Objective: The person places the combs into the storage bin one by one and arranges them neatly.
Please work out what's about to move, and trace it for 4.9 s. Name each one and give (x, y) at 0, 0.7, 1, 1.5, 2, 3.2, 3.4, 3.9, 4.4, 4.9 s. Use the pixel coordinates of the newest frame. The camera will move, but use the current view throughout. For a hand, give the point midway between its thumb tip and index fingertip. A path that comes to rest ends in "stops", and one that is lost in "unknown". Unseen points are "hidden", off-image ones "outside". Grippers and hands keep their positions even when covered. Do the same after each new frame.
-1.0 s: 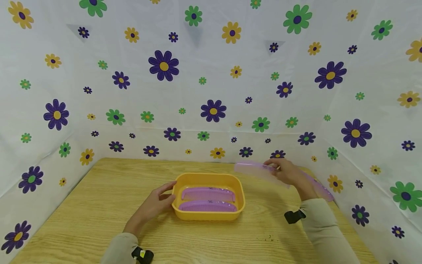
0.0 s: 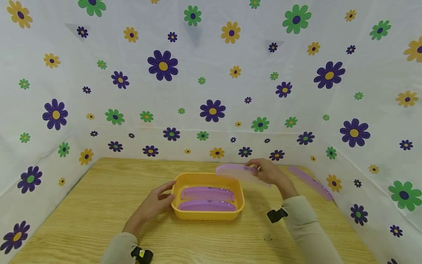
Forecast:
translucent purple comb: (243, 174) (228, 180) (221, 182) (214, 184) (210, 187) (208, 193) stops
right hand: (249, 169) (235, 174) (228, 176) (221, 177) (217, 180) (219, 179) (228, 175) (253, 173) (279, 176) (295, 177)

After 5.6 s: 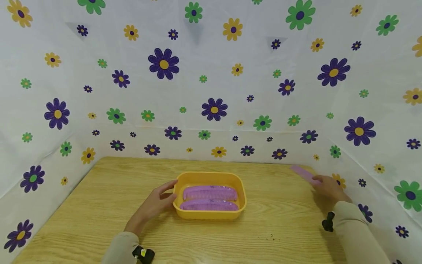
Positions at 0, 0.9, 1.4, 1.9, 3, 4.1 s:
translucent purple comb: (313, 181) (307, 184) (304, 184) (302, 182) (290, 176) (271, 171)
right hand: (312, 180) (312, 186) (313, 183) (310, 179) (295, 173) (277, 167)

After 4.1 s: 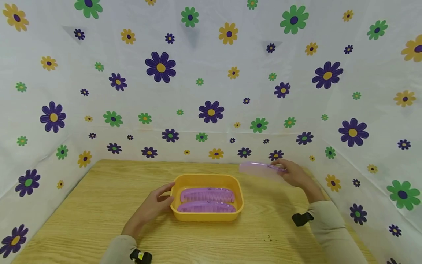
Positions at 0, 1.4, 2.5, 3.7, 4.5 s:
translucent purple comb: (266, 172) (227, 180) (208, 196) (205, 205) (206, 206)
right hand: (274, 168) (239, 173) (223, 189) (218, 201) (219, 202)

